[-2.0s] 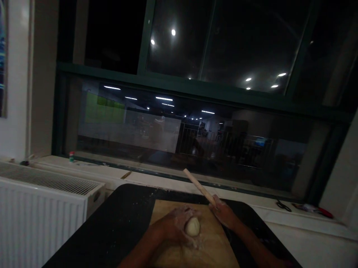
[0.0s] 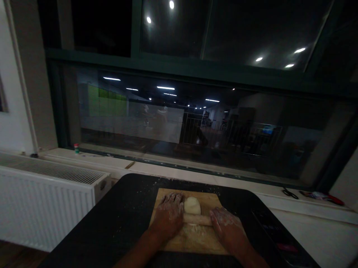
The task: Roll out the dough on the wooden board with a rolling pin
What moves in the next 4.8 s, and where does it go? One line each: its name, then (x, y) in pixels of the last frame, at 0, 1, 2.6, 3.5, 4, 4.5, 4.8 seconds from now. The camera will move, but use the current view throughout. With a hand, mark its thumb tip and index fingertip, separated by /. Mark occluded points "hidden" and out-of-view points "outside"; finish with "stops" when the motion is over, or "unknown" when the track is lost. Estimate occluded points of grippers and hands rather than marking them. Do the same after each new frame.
wooden rolling pin: (196, 219) (198, 212) (199, 208) (203, 215) (197, 202) (194, 196) (198, 213)
wooden cutting board: (191, 218) (191, 218) (191, 209) (189, 208) (191, 209) (190, 206) (189, 219)

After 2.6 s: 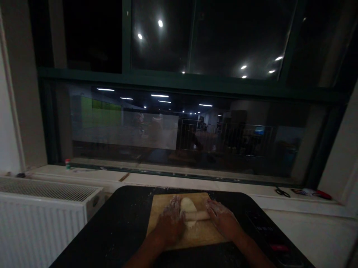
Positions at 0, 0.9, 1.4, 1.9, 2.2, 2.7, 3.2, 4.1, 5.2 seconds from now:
pale dough: (189, 211) (190, 209) (189, 213) (188, 209) (189, 222) (189, 227) (190, 228) (189, 229) (189, 237)
wooden rolling pin: (195, 216) (198, 223) (191, 210) (190, 204) (193, 221) (189, 219) (192, 220) (187, 211) (194, 224)
wooden cutting board: (187, 218) (185, 217) (186, 217) (186, 216) (185, 228) (185, 232) (185, 234) (185, 233) (182, 239)
right hand: (207, 208)/(204, 204) (214, 222)/(209, 214) (201, 193)/(200, 196) (200, 193)/(195, 191) (209, 212)/(203, 206) (201, 200)/(199, 203) (202, 206)/(196, 203) unknown

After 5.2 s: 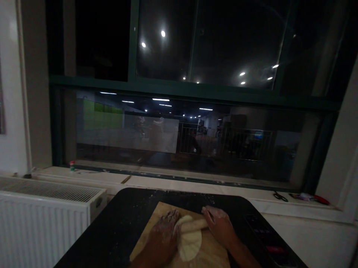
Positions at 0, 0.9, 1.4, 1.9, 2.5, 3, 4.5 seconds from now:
pale dough: (189, 238) (190, 239) (190, 238) (187, 234) (187, 235) (187, 231) (186, 218)
wooden rolling pin: (193, 226) (196, 237) (195, 227) (189, 217) (191, 247) (191, 217) (189, 209)
wooden cutting board: (182, 240) (182, 242) (182, 241) (186, 238) (182, 240) (186, 235) (186, 224)
left hand: (174, 230)/(181, 220) (178, 248)/(187, 226) (181, 223)/(184, 212) (176, 210)/(180, 202) (170, 258)/(180, 232) (177, 210)/(182, 204) (178, 202)/(180, 198)
right hand: (204, 211)/(201, 214) (215, 238)/(208, 228) (210, 222)/(202, 214) (201, 206)/(196, 204) (208, 256)/(202, 239) unknown

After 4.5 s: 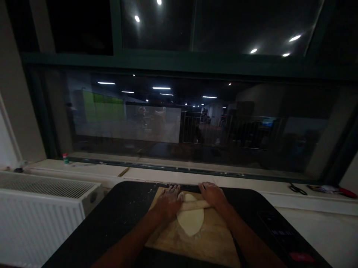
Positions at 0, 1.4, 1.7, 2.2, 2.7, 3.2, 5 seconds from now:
pale dough: (190, 215) (190, 249) (191, 250) (192, 242) (191, 244) (191, 235) (190, 235)
wooden rolling pin: (193, 205) outside outside (193, 245) outside (192, 227) (200, 244)
wooden cutting board: (190, 222) (184, 264) (187, 264) (189, 251) (185, 253) (185, 243) (184, 242)
left hand: (180, 198)/(182, 193) outside outside/(184, 255) (170, 234)/(176, 218) outside/(181, 245) (166, 226)/(175, 216) (183, 263)/(190, 236)
right hand: (201, 186)/(200, 188) outside (212, 256)/(207, 236) (208, 221)/(201, 210) (221, 263)/(212, 246) (202, 205)/(197, 205) (217, 228)/(210, 216)

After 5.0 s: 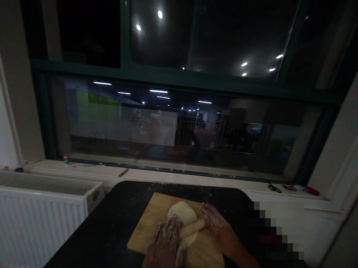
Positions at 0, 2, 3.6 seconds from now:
wooden rolling pin: (191, 229) (194, 223) (181, 211)
left hand: (177, 244)/(182, 223) (182, 245)/(188, 222) (169, 216)/(174, 209)
right hand: (204, 216)/(199, 209) (205, 213)/(200, 205) (183, 191)/(182, 195)

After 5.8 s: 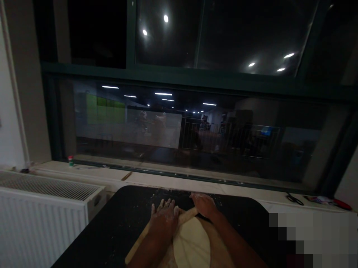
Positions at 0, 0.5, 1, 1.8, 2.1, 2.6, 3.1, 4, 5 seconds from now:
pale dough: (191, 243) (193, 252) (191, 244) (188, 255) (190, 253) (190, 253) (189, 267) outside (193, 243)
wooden rolling pin: (185, 217) (194, 231) (193, 223) (189, 248) (191, 228) (192, 225) (192, 246) (191, 263) (194, 236)
wooden cutting board: (181, 246) (183, 254) (185, 247) (180, 256) (184, 257) (186, 259) outside outside (190, 254)
left hand: (173, 214)/(177, 206) (178, 232)/(184, 216) (183, 205)/(186, 200) (170, 243)/(179, 224) (179, 212)/(183, 206) (179, 213)/(183, 205) (177, 236)/(183, 222) (179, 232)/(184, 222) (177, 221)/(183, 210)
right hand: (194, 197)/(192, 199) (209, 223)/(203, 218) (209, 229)/(203, 218) (201, 259)/(197, 241) (203, 218)/(201, 218) (210, 225)/(203, 219) (208, 249)/(202, 236) (208, 245)/(201, 235) (218, 240)/(209, 225)

